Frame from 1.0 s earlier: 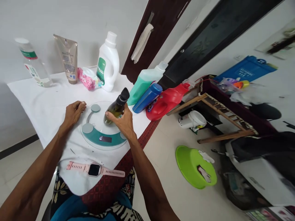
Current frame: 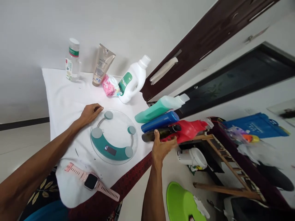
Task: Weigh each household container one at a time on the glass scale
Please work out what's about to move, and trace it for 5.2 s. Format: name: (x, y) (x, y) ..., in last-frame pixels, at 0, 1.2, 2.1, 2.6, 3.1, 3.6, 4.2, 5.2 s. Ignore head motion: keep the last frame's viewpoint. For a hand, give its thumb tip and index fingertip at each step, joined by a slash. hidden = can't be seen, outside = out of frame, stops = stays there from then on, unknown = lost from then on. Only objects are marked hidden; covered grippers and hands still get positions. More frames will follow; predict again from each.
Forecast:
dark olive pump bottle: (160, 133) (171, 135) stops
white detergent jug with green label: (133, 80) (143, 88) (144, 121) (142, 120) (142, 120) (142, 120) (149, 117) (150, 90)
left hand: (103, 108)/(101, 112) (102, 109)/(103, 113) (102, 109)/(102, 112) (102, 109)/(102, 112) (106, 104)/(102, 108) (146, 142)/(137, 129) (165, 142)/(156, 145) (157, 90)/(144, 97)
right hand: (158, 130)/(176, 134) (144, 86)/(147, 93) (152, 131)/(148, 140) (156, 152)/(146, 155) (145, 148)/(139, 155) (144, 151)/(141, 157) (141, 150)/(139, 156) (143, 150)/(141, 158)

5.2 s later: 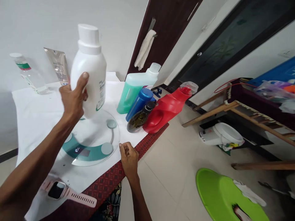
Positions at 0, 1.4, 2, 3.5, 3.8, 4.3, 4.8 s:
white detergent jug with green label: (89, 77) (124, 77) stops
pink wet wipes pack: hidden (83, 86) (89, 94) (94, 132) (81, 138) (81, 138) (92, 131)
left hand: (87, 73)/(82, 86) (97, 94)/(79, 78) (97, 92)/(82, 80) (90, 149)/(91, 124) (66, 143)/(56, 117) (49, 139)/(40, 120) (91, 141)/(83, 122)

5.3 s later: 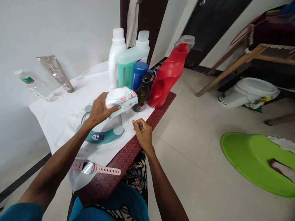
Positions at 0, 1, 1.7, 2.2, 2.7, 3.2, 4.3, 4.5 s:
pink wet wipes pack: (122, 101) (125, 105) (98, 84) (106, 83) (105, 85) stops
beige squeeze tube: (57, 72) (57, 72) (57, 72) (57, 72) (57, 72) hidden (89, 103) (90, 102)
left hand: (119, 107)/(111, 96) (122, 111)/(122, 98) (97, 89)/(93, 81) (111, 86)/(102, 83) (72, 81)/(50, 74) unknown
right hand: (133, 121)/(135, 128) (139, 119)/(139, 126) (142, 118)/(140, 122) (139, 120)/(140, 123) (135, 119)/(139, 122) (135, 116)/(138, 120) (136, 120)/(138, 121) (136, 120)/(138, 121)

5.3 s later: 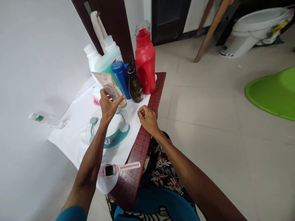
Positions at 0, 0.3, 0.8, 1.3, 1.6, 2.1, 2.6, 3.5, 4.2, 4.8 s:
beige squeeze tube: (110, 88) (120, 87) stops
clear bottle with white cap: (46, 121) (46, 121) (46, 121) (46, 121) (47, 124) (78, 120) (95, 118) (98, 118) (115, 105) (130, 100)
left hand: (124, 95)/(109, 90) (131, 94)/(116, 89) (85, 111)/(66, 108) (60, 119)/(44, 124) (57, 121)/(48, 124) (92, 121)/(82, 116) (107, 121)/(96, 115) (107, 123)/(94, 115) (132, 111)/(123, 108) (141, 107)/(128, 103)
right hand: (138, 112)/(139, 113) (138, 112)/(139, 114) (136, 115)/(139, 115) (136, 115)/(139, 114) (136, 114)/(139, 114) (137, 114)/(138, 114) (138, 114)/(138, 113) (138, 113)/(139, 114) (138, 110)/(140, 113) (140, 109)/(139, 107)

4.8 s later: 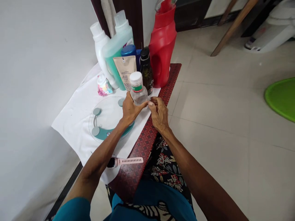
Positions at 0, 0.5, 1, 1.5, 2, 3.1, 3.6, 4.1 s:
beige squeeze tube: (125, 69) (125, 69) (126, 72) (60, 81) (45, 105) (40, 106) stops
clear bottle with white cap: (139, 92) (139, 93) (139, 93) (139, 93) (139, 93) (139, 93) (133, 93) (89, 103)
left hand: (150, 101)/(136, 95) (129, 99)/(123, 88) (138, 91)/(130, 85) (87, 91)/(77, 89) (64, 110)/(55, 112) (141, 103)/(129, 89) (144, 98)/(135, 95) (101, 104)/(94, 105)
right hand: (150, 102)/(148, 100) (136, 107)/(143, 103) (136, 108)/(144, 103) (136, 109)/(145, 106) (137, 109)/(148, 109) (136, 107)/(144, 104) (135, 107)/(143, 103) (141, 107)/(143, 103)

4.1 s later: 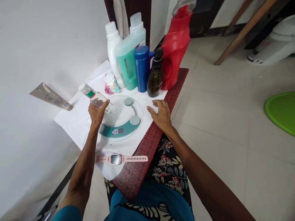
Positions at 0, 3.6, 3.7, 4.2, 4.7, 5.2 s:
pink wet wipes pack: (111, 84) (107, 81) (103, 80) (117, 115) stops
clear bottle with white cap: (97, 99) (52, 102) stops
left hand: (109, 100)/(101, 101) (108, 81)/(104, 82) (103, 81)/(100, 84) (115, 124)/(107, 113) (79, 131)/(84, 130) (86, 129)/(88, 128)

